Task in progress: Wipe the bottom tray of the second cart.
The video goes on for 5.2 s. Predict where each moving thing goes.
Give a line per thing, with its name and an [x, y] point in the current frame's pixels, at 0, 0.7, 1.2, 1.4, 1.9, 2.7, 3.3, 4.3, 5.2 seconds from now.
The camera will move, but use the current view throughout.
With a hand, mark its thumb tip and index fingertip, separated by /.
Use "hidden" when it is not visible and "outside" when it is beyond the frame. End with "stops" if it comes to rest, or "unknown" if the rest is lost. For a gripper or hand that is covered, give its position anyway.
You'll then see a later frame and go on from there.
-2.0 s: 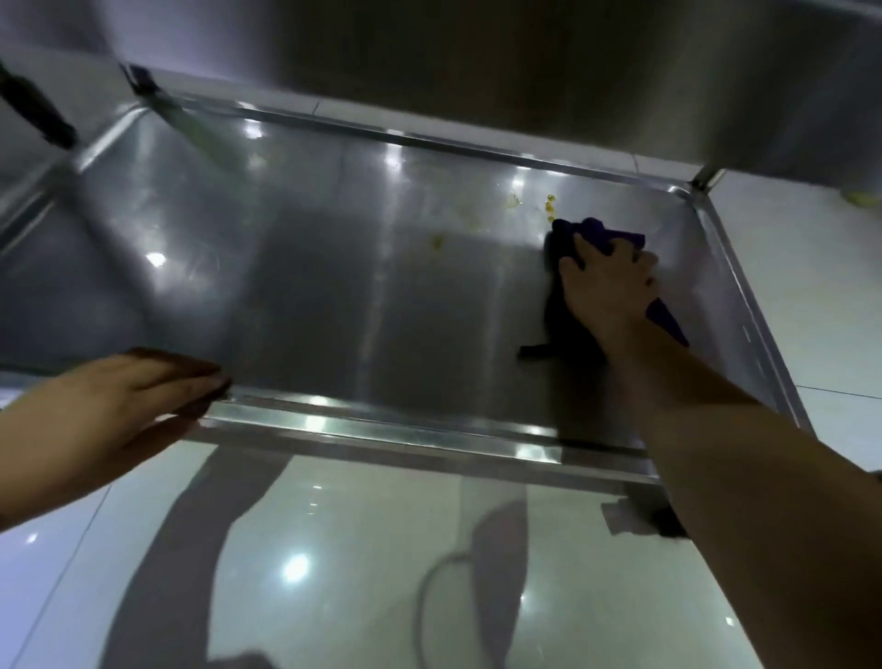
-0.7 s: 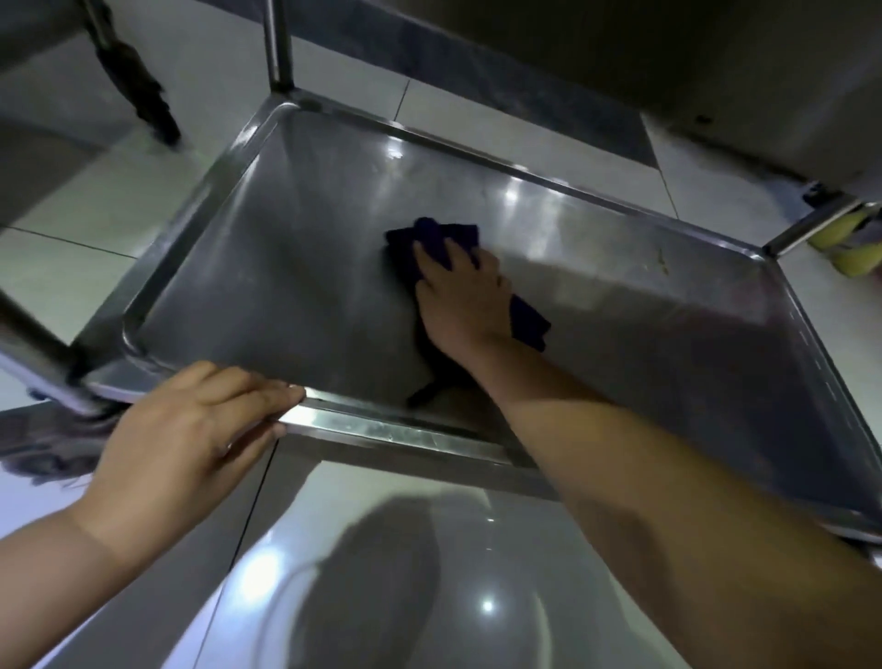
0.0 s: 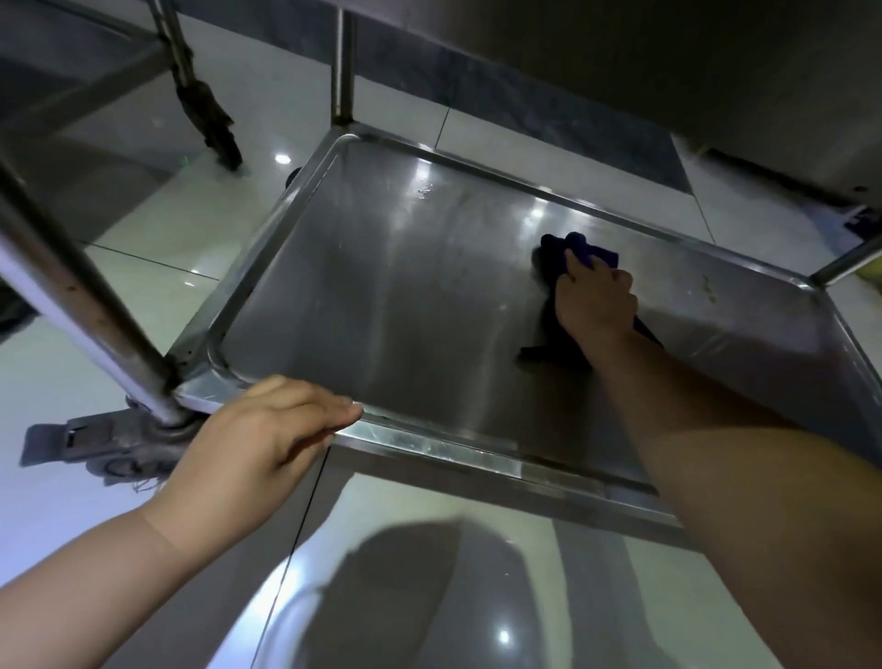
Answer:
purple cleaning cloth: [586, 290] [392, 266] [444, 243] [366, 239] [419, 300] [536, 342] [507, 386] [628, 471] [841, 527]
left hand: [337, 429]/[360, 412] [330, 429]/[356, 415] [328, 423]/[356, 412] [330, 424]/[356, 416] [343, 424]/[357, 412] [331, 434]/[345, 413] [399, 470]/[420, 443] [395, 483]/[442, 470] [623, 525]/[664, 498]
right hand: [570, 274]/[573, 246] [371, 265]/[349, 237] [416, 224]/[412, 196] [332, 227]/[312, 199] [396, 298]/[370, 270] [501, 326]/[502, 285] [490, 392]/[460, 350] [600, 477]/[562, 446] [819, 530]/[762, 492]

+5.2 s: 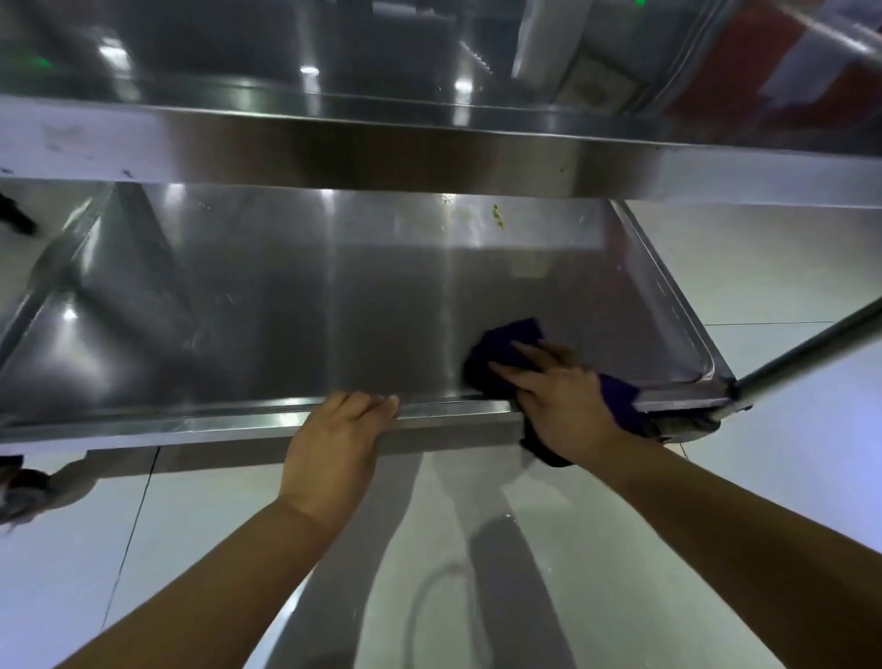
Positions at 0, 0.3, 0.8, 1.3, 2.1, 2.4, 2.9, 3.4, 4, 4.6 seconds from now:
purple cleaning cloth: [544, 383] [422, 332] [596, 285] [441, 362] [641, 297] [558, 346] [651, 377] [625, 288] [465, 269] [237, 265]
left hand: [365, 439]/[390, 407] [357, 424]/[367, 403] [378, 410]/[365, 406] [375, 416]/[362, 410] [377, 419]/[354, 411] [370, 430]/[352, 413] [382, 426]/[354, 416] [369, 426]/[352, 420] [334, 443]/[354, 414] [23, 477]/[38, 449]
right hand: [521, 392]/[494, 375] [401, 337]/[371, 313] [572, 276]/[570, 255] [412, 376]/[385, 339] [613, 288]/[612, 262] [519, 352]/[514, 310] [624, 374]/[612, 344] [595, 278]/[599, 257] [429, 260]/[435, 230] [187, 267]/[191, 233]

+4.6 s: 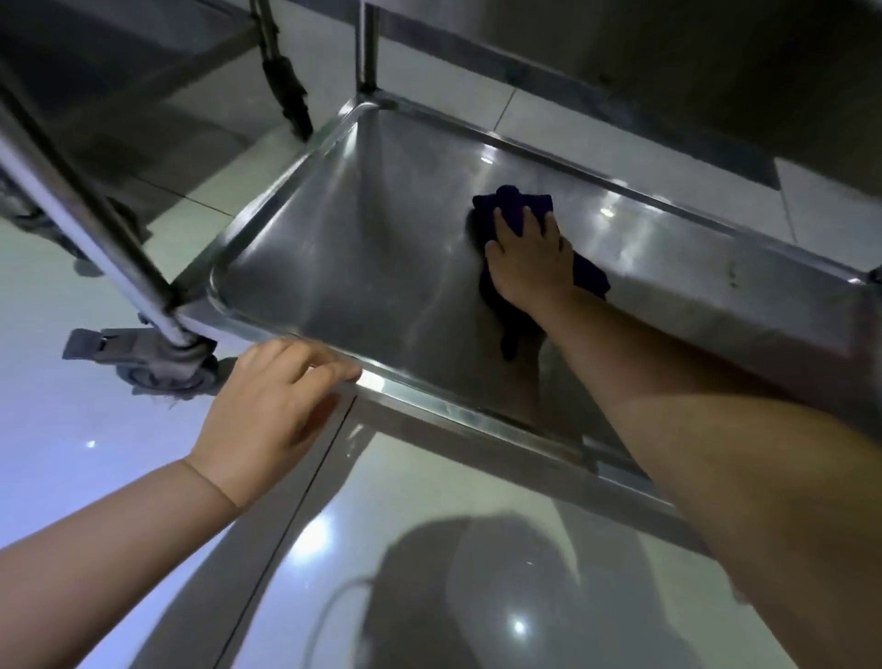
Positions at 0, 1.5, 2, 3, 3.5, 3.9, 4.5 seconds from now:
purple cleaning cloth: [531, 252] hidden hidden hidden hidden hidden outside

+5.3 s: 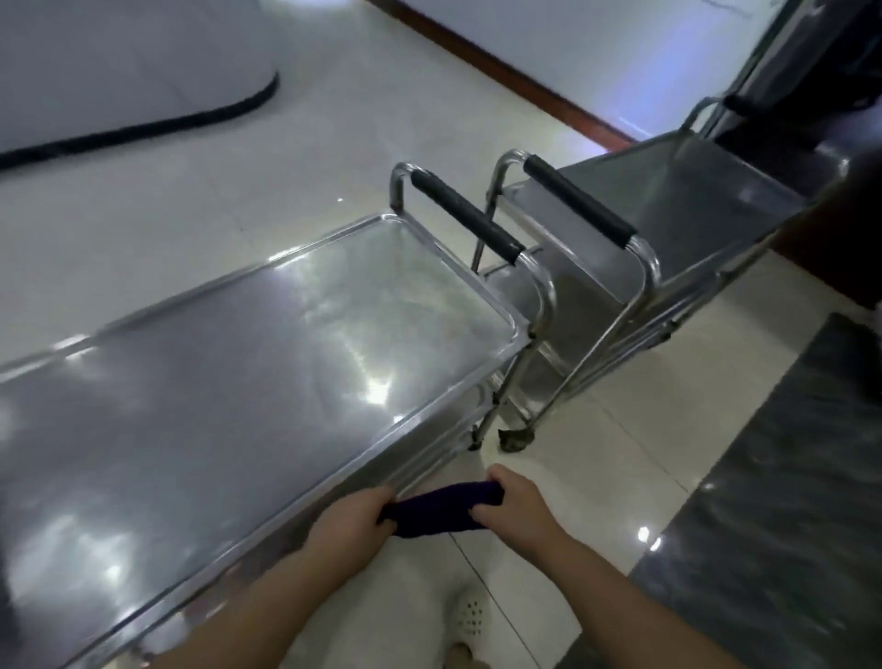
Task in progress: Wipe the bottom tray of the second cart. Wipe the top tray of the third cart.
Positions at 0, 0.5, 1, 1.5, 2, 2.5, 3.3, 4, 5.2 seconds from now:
purple cleaning cloth: [441, 509] [451, 526] [425, 510] [408, 475] [414, 434] [433, 420] [429, 410] [425, 415] [367, 479]
left hand: [395, 515]/[392, 522] [410, 531]/[419, 525] [397, 514]/[403, 518] [386, 504]/[387, 494] [394, 494]/[361, 484] [394, 496]/[359, 490] [392, 496]/[358, 488] [393, 497]/[355, 488] [327, 570]/[332, 546]
right hand: [475, 514]/[485, 504] [478, 519]/[478, 526] [436, 495]/[438, 502] [424, 493]/[425, 486] [401, 450]/[389, 439] [415, 430]/[409, 413] [411, 417]/[406, 401] [409, 425]/[401, 411] [347, 491]/[339, 473]

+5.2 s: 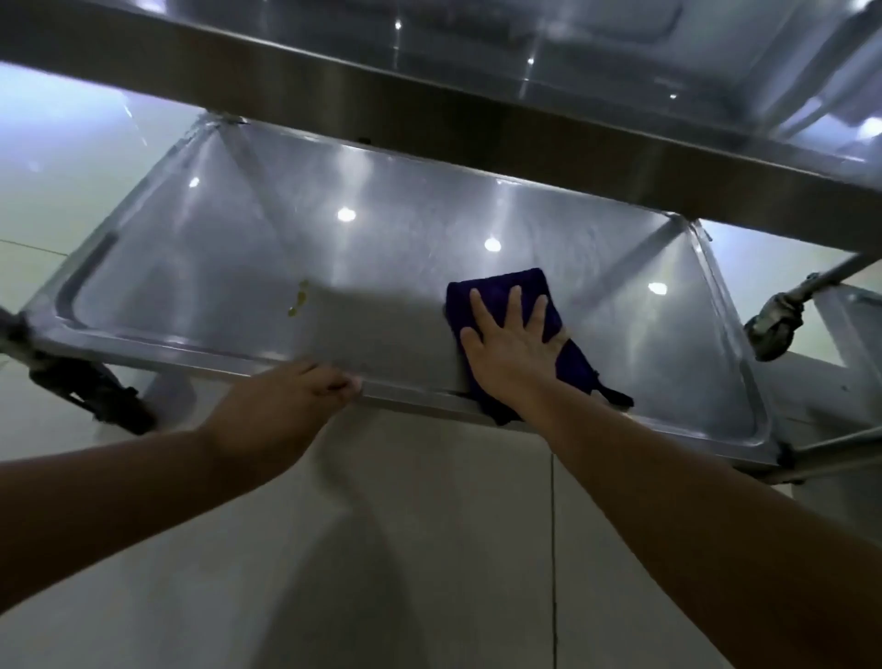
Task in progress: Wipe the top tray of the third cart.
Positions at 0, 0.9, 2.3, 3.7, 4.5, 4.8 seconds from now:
purple cleaning cloth: [517, 342] [296, 289] [570, 419] [502, 359] [686, 430] [493, 398]
left hand: [311, 423]/[357, 386] [245, 373]/[249, 368] [229, 381]/[231, 358] [392, 403]/[398, 392] [396, 407]/[396, 393] [389, 412]/[374, 406]
right hand: [466, 325]/[477, 286] [251, 286]/[258, 247] [552, 414]/[558, 414] [458, 340]/[476, 299] [639, 395]/[673, 373] [447, 378]/[475, 338]

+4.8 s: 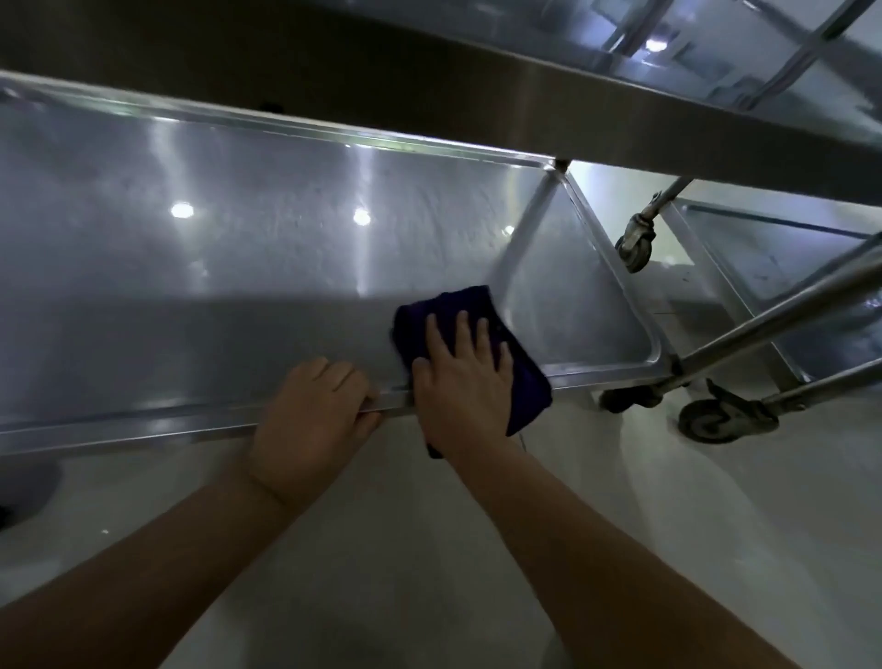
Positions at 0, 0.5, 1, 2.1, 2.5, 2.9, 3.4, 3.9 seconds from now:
purple cleaning cloth: [469, 361] [364, 369] [36, 315] [74, 363] outside outside [200, 373] [224, 369]
left hand: [382, 405]/[361, 404] outside outside outside outside outside outside outside
right hand: [421, 355]/[433, 308] [303, 373]/[302, 322] outside [59, 409]/outside outside outside [187, 400]/[106, 405] [191, 390]/[120, 372]

